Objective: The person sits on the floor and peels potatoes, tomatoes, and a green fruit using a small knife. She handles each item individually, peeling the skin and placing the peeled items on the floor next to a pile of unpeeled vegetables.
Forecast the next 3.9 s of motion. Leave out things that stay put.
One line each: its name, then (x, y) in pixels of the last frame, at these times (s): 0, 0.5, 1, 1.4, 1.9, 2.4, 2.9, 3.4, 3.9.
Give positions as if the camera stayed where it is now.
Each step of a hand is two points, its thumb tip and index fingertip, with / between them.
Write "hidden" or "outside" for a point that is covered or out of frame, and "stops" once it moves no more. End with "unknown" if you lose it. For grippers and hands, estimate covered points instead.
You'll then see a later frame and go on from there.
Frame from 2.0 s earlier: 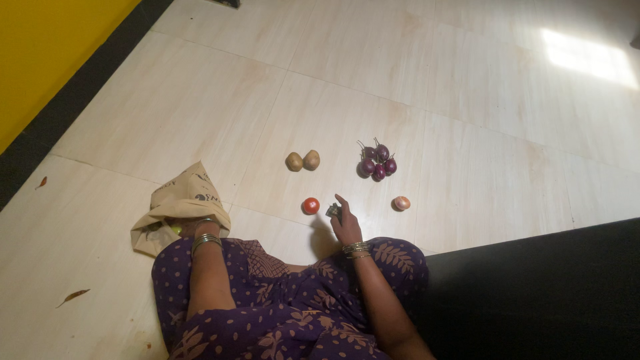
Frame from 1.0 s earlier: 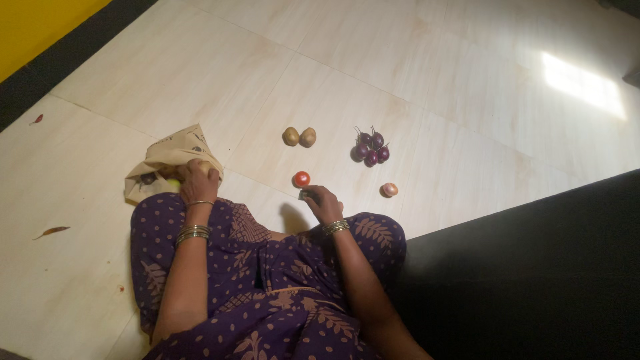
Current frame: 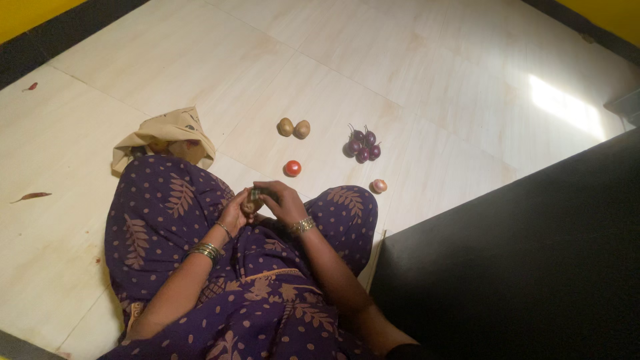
small grey-green scrubber: (256, 195) (277, 187) (281, 181) (280, 187) (243, 199) (250, 191) (250, 193) (259, 187) (257, 189)
brown potato: (250, 204) (265, 193) (268, 187) (272, 198) (245, 195) (249, 203) (248, 188) stops
left hand: (245, 190)/(257, 191) (253, 181)/(270, 173) (256, 173)/(277, 168) (262, 186)/(277, 182) (234, 189)/(249, 185) (241, 191)/(251, 189) (239, 180)/(248, 181) stops
right hand: (261, 197)/(256, 184) (282, 193)/(284, 177) (287, 184)/(287, 173) (286, 186)/(284, 179) (248, 202)/(246, 192) (254, 189)/(252, 185) (257, 196)/(254, 186) (261, 187)/(260, 182) (261, 188)/(260, 182)

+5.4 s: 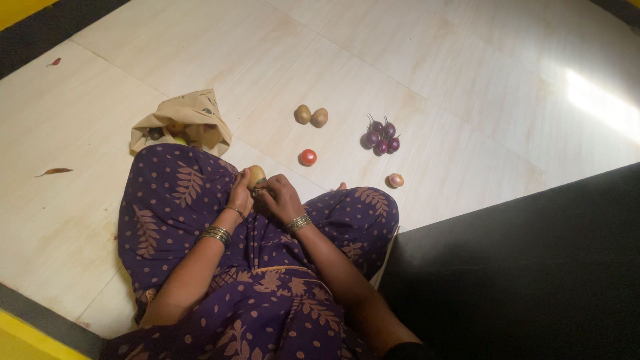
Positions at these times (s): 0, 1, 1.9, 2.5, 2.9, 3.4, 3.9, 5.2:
small grey-green scrubber: (259, 187) (268, 179) (269, 178) (257, 186) (270, 180) (263, 183) (263, 183) (269, 182)
left hand: (244, 169)/(253, 169) (253, 170)/(262, 177) (256, 172)/(263, 176) (244, 168)/(261, 174) (249, 170)/(265, 179) (245, 168)/(261, 176) (242, 167)/(261, 177) (250, 174)/(263, 184)
right hand: (261, 193)/(260, 185) (271, 178)/(269, 174) (271, 177)/(270, 174) (263, 189)/(264, 181) (274, 180)/(272, 174) (267, 182)/(268, 177) (268, 184)/(268, 177) (274, 182)/(272, 178)

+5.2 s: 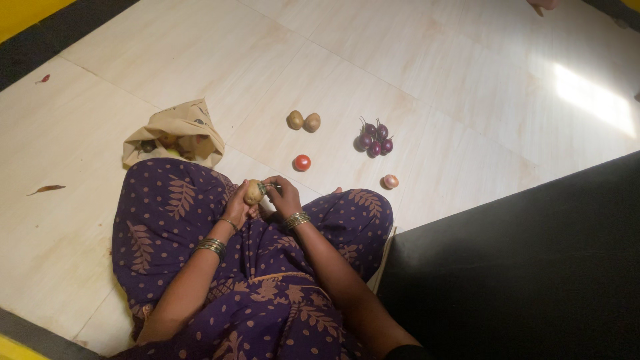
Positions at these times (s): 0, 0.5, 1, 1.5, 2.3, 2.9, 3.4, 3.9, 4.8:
small grey-green scrubber: (263, 187) (251, 198) (267, 188) (251, 198) (262, 189) (252, 192) (264, 186) (249, 200) (260, 188)
right hand: (268, 187)/(266, 183) (258, 200)/(257, 191) (271, 186)/(268, 182) (257, 202)/(256, 195) (267, 190)/(266, 184) (260, 193)/(258, 187) (268, 186)/(265, 182) (255, 203)/(256, 195) (264, 189)/(263, 183)

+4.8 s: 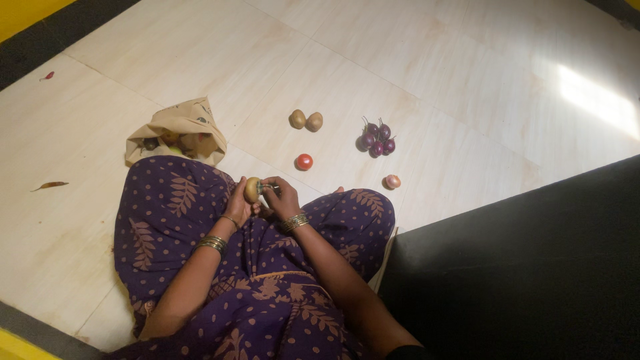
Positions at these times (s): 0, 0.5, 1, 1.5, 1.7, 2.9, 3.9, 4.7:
left hand: (242, 176)/(259, 184) (242, 175)/(256, 183) (242, 175)/(255, 184) (241, 175)/(257, 186) (236, 174)/(255, 183) (242, 178)/(251, 179) (249, 178)/(246, 181) (245, 182)/(260, 183)
right hand: (265, 188)/(264, 182) (260, 195)/(260, 189) (261, 194)/(262, 187) (268, 184)/(266, 180) (262, 193)/(262, 188) (260, 194)/(256, 187) (254, 197)/(255, 189) (270, 180)/(267, 176)

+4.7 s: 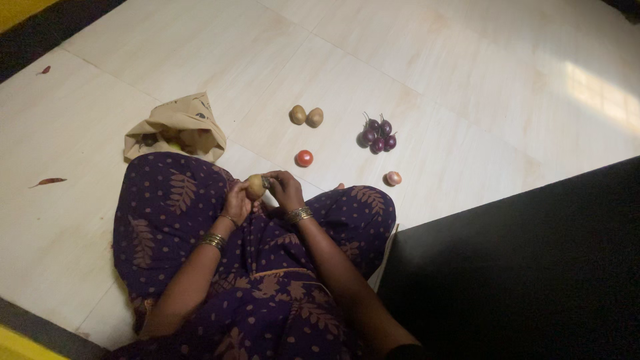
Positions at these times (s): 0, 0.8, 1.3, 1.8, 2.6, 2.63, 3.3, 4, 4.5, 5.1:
small grey-green scrubber: (267, 183) (262, 181) (256, 183) (262, 183) (257, 182) (257, 183) (263, 185) (286, 158) (300, 147) (314, 137)
brown potato: (255, 187) (252, 183) (251, 179) (251, 181) (252, 181) (252, 181) (253, 182) (270, 155) (298, 120) (280, 122)
beige cloth bag: (177, 128) (177, 128) (177, 128) (177, 128) (177, 128) (177, 128) (177, 128) (177, 128) (177, 128) (190, 132)
left hand: (246, 182)/(261, 182) (239, 174)/(257, 180) (240, 174)/(256, 180) (238, 175)/(254, 177) (242, 177)/(259, 174) (243, 177)/(260, 174) (247, 171)/(262, 176) (269, 157)/(262, 148) (233, 170)/(225, 159) (237, 157)/(239, 128)
right hand: (271, 180)/(268, 175) (267, 181)/(267, 176) (262, 189)/(259, 184) (265, 186)/(267, 180) (265, 183)/(263, 176) (264, 183)/(263, 176) (266, 182)/(264, 178) (266, 163)/(280, 156) (295, 129)/(305, 126) (306, 134)/(310, 130)

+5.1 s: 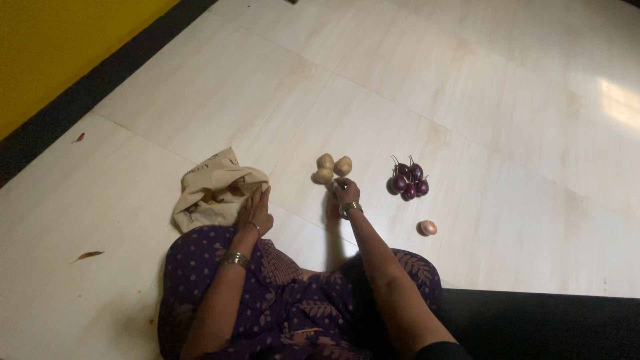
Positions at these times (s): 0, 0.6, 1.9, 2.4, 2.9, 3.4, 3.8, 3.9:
small grey-green scrubber: (341, 185) (339, 204) (308, 242) (297, 249) (295, 244) (296, 246) (296, 240) (302, 231)
beige cloth bag: (219, 191) (210, 191) (233, 198) (232, 207) stops
yellow-orange tomato: hidden (207, 202) (245, 199) (283, 243) stops
left hand: (267, 216)/(267, 186) (247, 215)/(248, 187) (256, 201)/(238, 194) (278, 231)/(287, 233) (278, 238)/(285, 234) (286, 243)/(291, 238) (286, 238)/(291, 233) (287, 238)/(291, 232)
right hand: (333, 183)/(336, 178) (338, 209)/(341, 198) (318, 244)/(314, 233) (307, 251)/(302, 243) (302, 246)/(295, 237) (304, 249)/(296, 241) (304, 243)/(303, 232) (311, 237)/(309, 224)

